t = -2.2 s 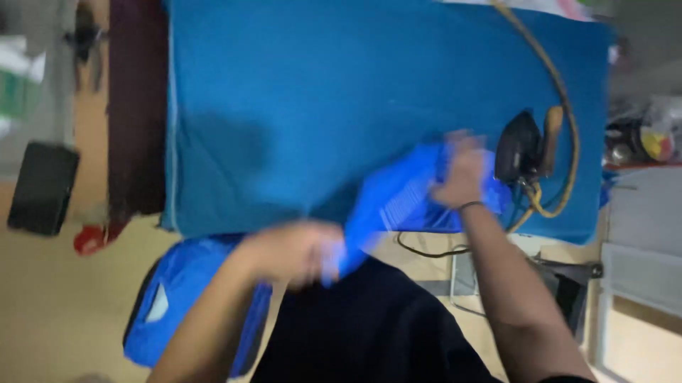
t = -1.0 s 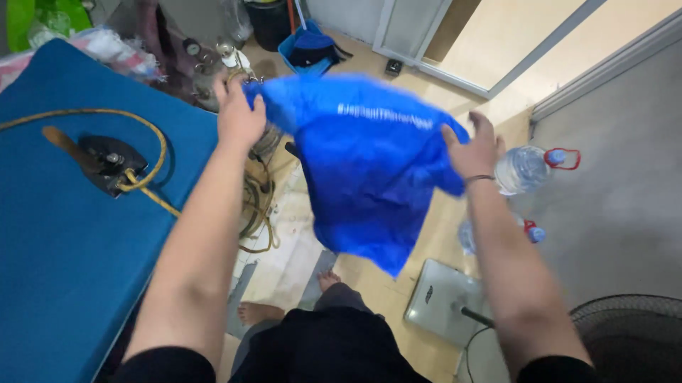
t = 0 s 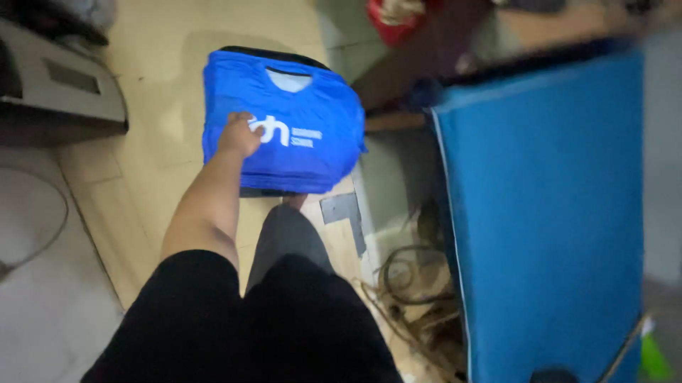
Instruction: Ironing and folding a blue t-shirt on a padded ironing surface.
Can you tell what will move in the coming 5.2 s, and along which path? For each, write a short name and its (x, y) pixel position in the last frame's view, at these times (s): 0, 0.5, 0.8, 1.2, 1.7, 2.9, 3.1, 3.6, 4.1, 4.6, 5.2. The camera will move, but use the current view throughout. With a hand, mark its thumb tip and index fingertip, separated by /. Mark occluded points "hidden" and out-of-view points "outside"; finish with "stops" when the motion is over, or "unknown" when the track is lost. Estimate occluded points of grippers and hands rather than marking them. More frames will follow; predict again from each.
blue printed t-shirt: (298, 130) (291, 137) (298, 129) (413, 259) (510, 359) (604, 348) (565, 300) (520, 290) (531, 297) (502, 264) (552, 335)
left hand: (261, 131)/(249, 118) (260, 97)/(260, 79) (270, 110)/(271, 104) outside outside (645, 266)/(681, 231) (503, 238)/(507, 213) (438, 239)/(438, 219) (533, 220)/(523, 201) (534, 134)/(538, 126) (523, 131)/(508, 118)

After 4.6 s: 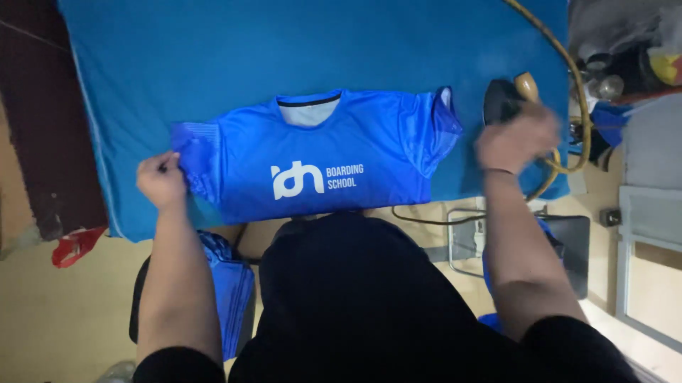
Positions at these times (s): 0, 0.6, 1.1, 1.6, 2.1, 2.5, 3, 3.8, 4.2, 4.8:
blue printed t-shirt: (320, 162) (336, 166) (331, 168) (327, 171) (329, 167) (336, 165) (336, 170) (327, 169) (316, 180) (316, 180)
black iron with wooden handle: (511, 112) (535, 117) (535, 117) (535, 117) (535, 117) (535, 117) (535, 117) (540, 116) (440, 159) (459, 162)
left hand: (174, 158)/(167, 157) (161, 172)/(152, 179) (149, 158)/(136, 153) (286, 142)/(282, 138) (346, 102)/(335, 107) (350, 101)/(329, 81) (409, 103)/(407, 98) (417, 106)/(412, 101) (412, 111)/(408, 104) (431, 208)/(429, 196)
right hand: (496, 123)/(519, 108) (500, 126)/(507, 125) (496, 131)/(515, 107) (474, 154)/(484, 165) (474, 159)/(491, 129) (473, 162)/(490, 124) (474, 164)/(496, 135) (549, 126)/(571, 120) (463, 176)/(446, 156) (478, 180)/(476, 173)

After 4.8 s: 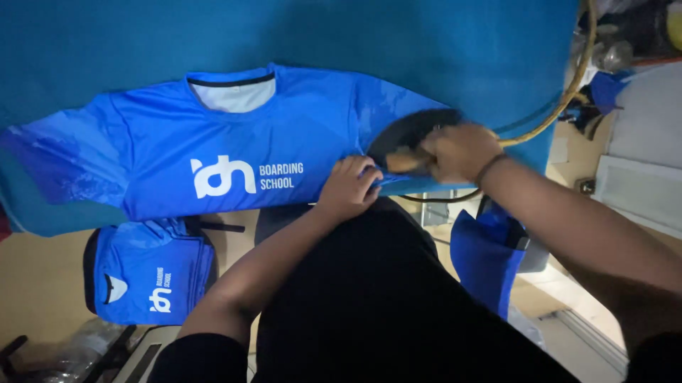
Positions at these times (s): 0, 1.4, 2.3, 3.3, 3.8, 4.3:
blue printed t-shirt: (245, 154) (245, 154) (245, 154) (245, 154) (226, 127) (257, 124)
black iron with wooden handle: (413, 144) (437, 94) (338, 99) (211, 103) (169, 133) (157, 127)
left hand: (379, 194)/(378, 181) (377, 185)/(378, 176) (272, 55)/(272, 61) (101, 83)/(86, 74) outside outside
right hand: (432, 167)/(432, 157) (449, 96)/(459, 93) (345, 126)/(349, 115) (224, 119)/(233, 110) (190, 148)/(192, 138) (167, 132)/(175, 127)

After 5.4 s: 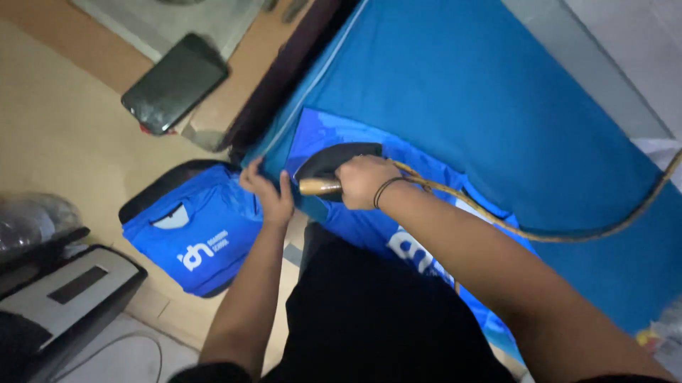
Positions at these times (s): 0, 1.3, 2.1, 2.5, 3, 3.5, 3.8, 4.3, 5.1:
blue printed t-shirt: (410, 223) (410, 223) (516, 183) (541, 170) (604, 174) (586, 172) (584, 174) (582, 170) (553, 161)
black iron with wooden handle: (336, 173) (601, 337) (647, 341) (675, 344) (675, 344) (675, 344) (675, 344) (675, 344) (676, 322)
left hand: (284, 171)/(254, 156) (430, 166)/(418, 125) (533, 8)/(531, 1) (558, 41)/(535, 63) (447, 164)/(426, 150) (438, 186)/(441, 168) (439, 185)/(446, 175) (425, 194)/(433, 182) (478, 201)/(488, 187)
right hand: (350, 189)/(347, 183) (607, 346)/(608, 344) outside outside (620, 285)/(626, 291) (580, 305)/(589, 301) (575, 315)/(580, 312) (577, 323)/(591, 311) (664, 338)/(675, 342)

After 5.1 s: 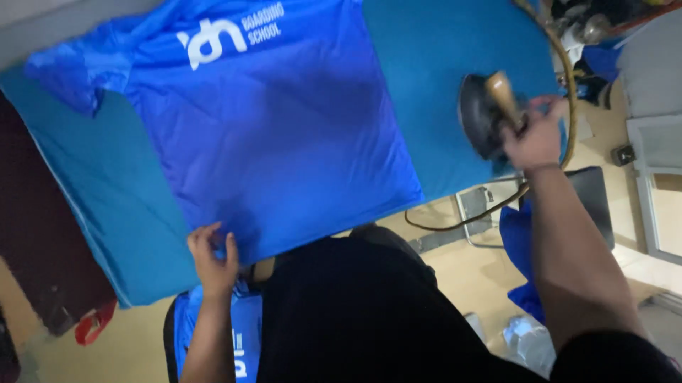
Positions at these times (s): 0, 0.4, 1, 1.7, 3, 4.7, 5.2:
blue printed t-shirt: (275, 112) (275, 112) (275, 112) (275, 112) (275, 112) (275, 112) (231, 80)
black iron with wooden handle: (490, 115) (410, 184) (399, 70) (364, 182) (73, 222) (405, 145) (405, 145)
left hand: (230, 233)/(216, 222) (366, 110)/(373, 98) (368, 14)/outside (348, 227)/(345, 215) (202, 265)/(162, 261) (169, 245)/(168, 235) (124, 126)/(91, 116)
right hand: (503, 134)/(516, 125) (413, 206)/(419, 184) (385, 96)/(401, 84) (394, 196)/(395, 187) (163, 176)/(171, 168) (420, 183)/(410, 166) (356, 96)/(373, 76)

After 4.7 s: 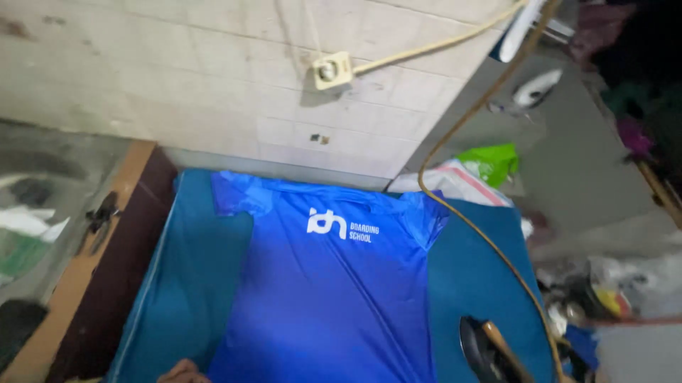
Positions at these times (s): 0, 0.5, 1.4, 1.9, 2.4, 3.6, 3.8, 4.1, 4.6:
blue printed t-shirt: (332, 287) (333, 248) (375, 290) stops
black iron with wooden handle: (490, 351) (490, 351) (490, 351) (518, 332) (461, 361) (305, 323) (323, 347) (471, 380) (544, 360)
left hand: (207, 367)/(213, 355) (246, 250)/(228, 236) (296, 329)/(291, 308) (286, 320)/(283, 308) (288, 312)/(280, 304) outside/(276, 367) outside/(286, 377) (392, 374)/(390, 359) (467, 351)/(470, 346)
right hand: outside/(452, 374) (422, 292)/(434, 282) (426, 343)/(442, 322) (531, 347)/(549, 338) outside/(471, 367) (310, 339)/(309, 335) (331, 357)/(324, 349) outside/(477, 371) outside

